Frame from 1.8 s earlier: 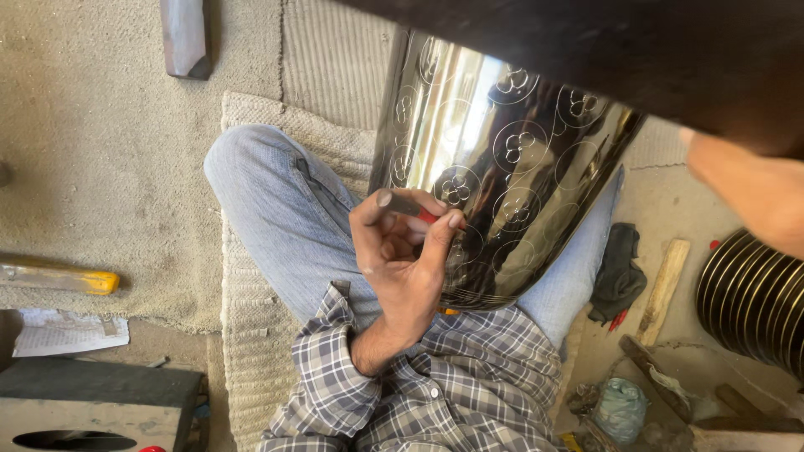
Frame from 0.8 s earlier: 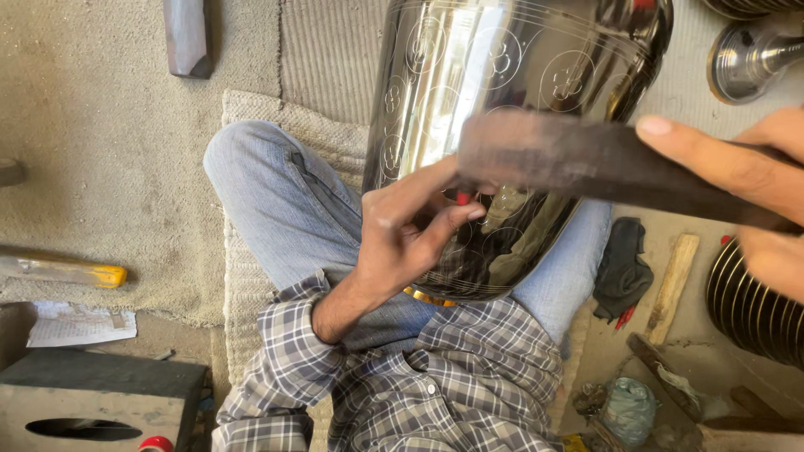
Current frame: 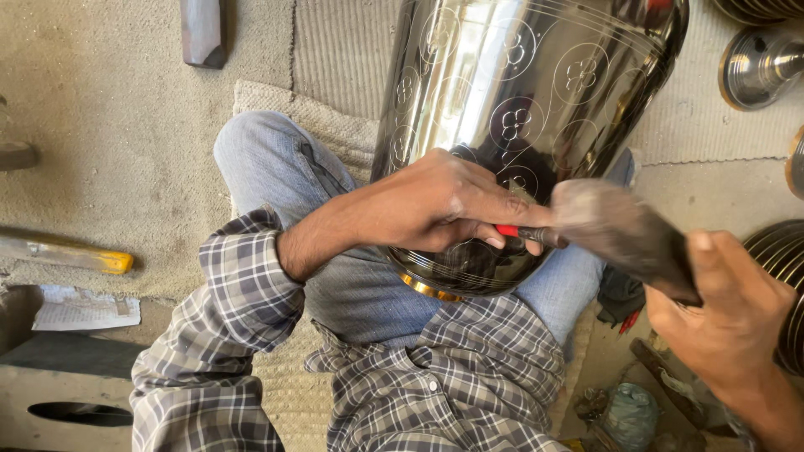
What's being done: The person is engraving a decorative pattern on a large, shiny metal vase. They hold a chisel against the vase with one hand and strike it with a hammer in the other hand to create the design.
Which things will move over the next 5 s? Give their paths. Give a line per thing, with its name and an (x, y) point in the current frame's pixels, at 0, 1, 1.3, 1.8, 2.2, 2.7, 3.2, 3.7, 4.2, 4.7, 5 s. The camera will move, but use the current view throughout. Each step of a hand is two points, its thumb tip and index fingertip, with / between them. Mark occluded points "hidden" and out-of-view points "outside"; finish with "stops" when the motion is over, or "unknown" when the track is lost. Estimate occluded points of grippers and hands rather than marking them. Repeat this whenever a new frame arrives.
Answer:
small chisel with red band: (513, 231) (447, 170) (478, 171) (490, 193) (514, 233) (502, 282) (506, 287) (516, 249) (505, 269) (486, 188) (463, 147)
dark wooden mallet bar: (631, 239) (606, 89) (617, 118) (641, 180) (637, 242) (682, 363) (701, 385) (647, 304) (651, 309) (724, 113) (587, 90)
left hand: (489, 224)/(553, 216) (473, 176)/(437, 129) (493, 186)/(490, 136) (498, 204)/(512, 154) (501, 235)/(549, 216) (485, 276)/(541, 286) (490, 295)/(550, 300) (508, 263)/(564, 247) (490, 263)/(547, 268) (489, 197)/(509, 152) (476, 159)/(470, 85)
right hand: (663, 274)/(708, 228) (743, 163)/(704, 63) (756, 177)/(680, 100) (724, 230)/(720, 154) (676, 291)/(706, 236) (602, 323)/(623, 313) (625, 342)/(668, 338) (622, 321)/(690, 304) (664, 321)/(690, 312) (683, 227)/(695, 149) (722, 131)/(664, 25)

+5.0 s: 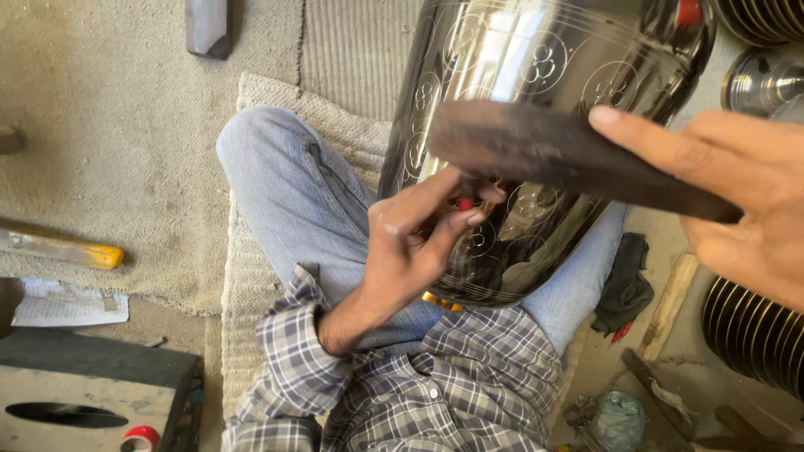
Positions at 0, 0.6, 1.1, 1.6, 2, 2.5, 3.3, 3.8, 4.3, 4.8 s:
large shiny engraved metal vase: (536, 88) (536, 88) (536, 88) (536, 88) (536, 88) (536, 88) (536, 88) (548, 157) (574, 166) (563, 166)
small chisel with red band: (466, 202) (417, 205) (471, 228) (486, 238) (469, 227) (430, 229) (447, 229) (457, 229) (549, 279) (543, 279)
dark wooden mallet bar: (572, 153) (472, 105) (583, 197) (602, 229) (584, 196) (605, 115) (432, 221) (704, 278) (704, 295) (639, 285)
left hand: (476, 210)/(475, 157) (438, 209)/(402, 172) (478, 240)/(490, 202) (475, 238)/(510, 221) (473, 233)/(489, 201) (445, 229)/(418, 196) (431, 242)/(381, 217) (471, 236)/(464, 199) (538, 287)/(591, 271) (528, 274)/(578, 273)
right hand: (679, 197)/(634, 114) (627, 150)/(499, 88) (635, 250)/(648, 180) (658, 297)/(661, 257) (648, 239)/(641, 166) (646, 195)/(579, 124) (589, 218)/(454, 200) (601, 272)/(638, 260) (619, 335)/(694, 308) (658, 328)/(713, 311)

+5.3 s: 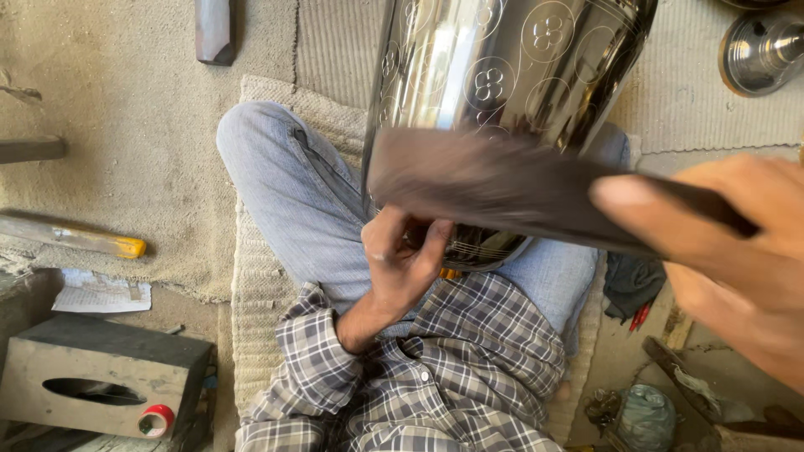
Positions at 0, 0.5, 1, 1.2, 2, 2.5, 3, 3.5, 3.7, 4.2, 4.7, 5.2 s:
small chisel with red band: (502, 230) (503, 230) (505, 229) (505, 240) (470, 222) (420, 216) (428, 211) (436, 206) (440, 210) (459, 215) (478, 225) (506, 262)
dark wooden mallet bar: (546, 191) (564, 203) (663, 254) (731, 307) (584, 216) (517, 133) (448, 200) (509, 143) (514, 108) (551, 186) (594, 222) (621, 293)
left hand: (451, 214)/(441, 200) (463, 213)/(452, 196) (487, 235)/(537, 218) (492, 248)/(545, 230) (460, 218)/(488, 204) (432, 220)/(406, 187) (420, 233)/(374, 214) (449, 213)/(430, 184) (454, 213)/(434, 188) (471, 219)/(466, 187) (481, 233)/(497, 210) (489, 258)/(537, 255)
right hand: (661, 248)/(614, 182) (681, 251)/(630, 184) (626, 293)/(708, 257) (644, 302)/(754, 283) (627, 257)/(636, 203) (634, 205)/(587, 119) (618, 217)/(480, 185) (667, 184)/(590, 130) (650, 207)/(594, 125) (668, 226)/(609, 157) (655, 271)/(665, 208) (615, 307)/(676, 300)

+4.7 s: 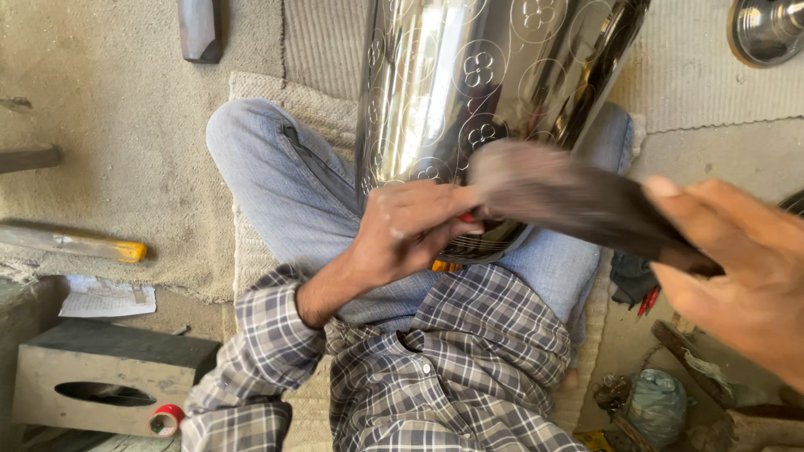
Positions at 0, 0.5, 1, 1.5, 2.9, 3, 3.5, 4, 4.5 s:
small chisel with red band: (469, 216) (499, 252) (500, 266) (513, 244) (437, 186) (436, 191) (417, 194) (436, 198) (454, 201)
dark wooden mallet bar: (590, 207) (621, 279) (586, 303) (695, 326) (556, 127) (551, 148) (522, 146) (511, 168) (538, 142)
left hand: (473, 224)/(487, 199) (482, 249)/(531, 245) (494, 267)/(541, 270) (495, 252)/(554, 240) (448, 190)/(430, 141) (448, 189)/(426, 143) (439, 196)/(403, 166) (438, 207)/(391, 194) (466, 197)/(454, 172)
right hand: (655, 255)/(665, 190) (615, 293)/(677, 285) (586, 305)/(628, 306) (617, 304)/(720, 319) (677, 181)/(590, 114) (678, 176)/(581, 115) (670, 177)/(549, 119) (659, 165)/(533, 132) (663, 175)/(575, 121)

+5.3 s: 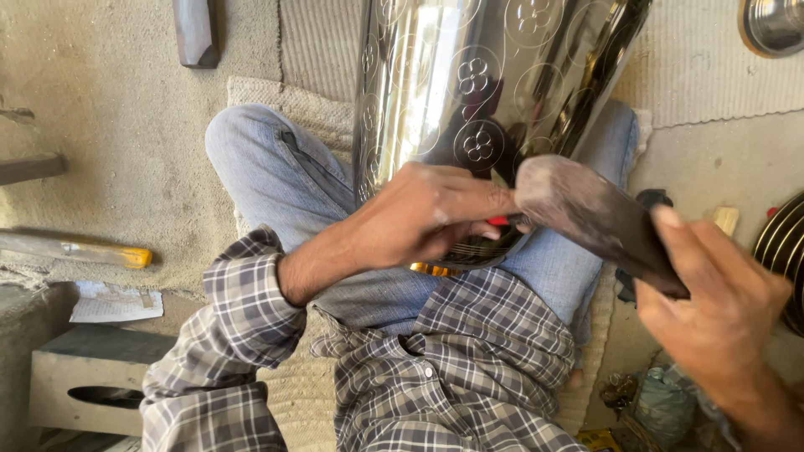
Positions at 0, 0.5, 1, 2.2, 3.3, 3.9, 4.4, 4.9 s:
small chisel with red band: (500, 220) (506, 246) (483, 207) (487, 220) (538, 243) (547, 264) (548, 285) (552, 299)
dark wooden mallet bar: (601, 223) (642, 266) (677, 225) (620, 203) (621, 262) (620, 296) (720, 367) (725, 311)
left hand: (494, 225)/(531, 204) (483, 246)/(539, 239) (486, 213)/(515, 189) (490, 220)/(505, 196) (520, 255)/(571, 250) (530, 266)/(594, 262) (532, 290)/(591, 289) (522, 293)/(568, 296)
right hand: (640, 267)/(663, 231) (620, 289)/(658, 264) (610, 269)/(673, 224) (654, 254)/(661, 192) (585, 290)/(638, 267) (610, 304)/(658, 298) (652, 327)/(740, 332) (641, 324)/(687, 313)

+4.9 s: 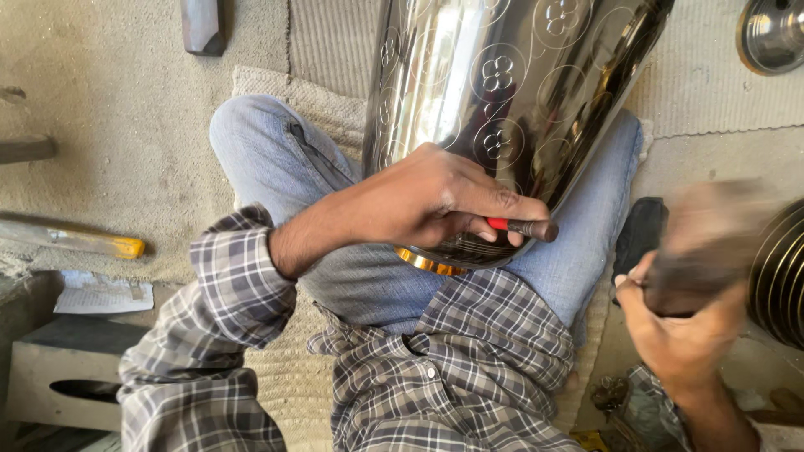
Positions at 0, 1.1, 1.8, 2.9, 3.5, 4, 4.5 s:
large shiny engraved metal vase: (505, 100) (505, 100) (505, 100) (602, 254) (619, 286) (625, 295) (625, 295)
small chisel with red band: (505, 225) (407, 281) (419, 327) (611, 325) (666, 358) (666, 367) (668, 365)
dark wooden mallet bar: (703, 249) (440, 266) (430, 307) (699, 321) (715, 368) (688, 370) (698, 368)
left hand: (473, 224)/(521, 216) (412, 280)/(405, 270) (425, 321)/(408, 315) (608, 329)/(622, 314) (654, 359)/(691, 356) (654, 368)/(690, 365) (637, 356)/(649, 356)
right hand: (610, 274)/(661, 250) (483, 283)/(441, 257) (507, 320)/(463, 315) (635, 354)/(657, 342) (673, 382)/(706, 376) (688, 388)/(727, 391) (735, 394)/(732, 383)

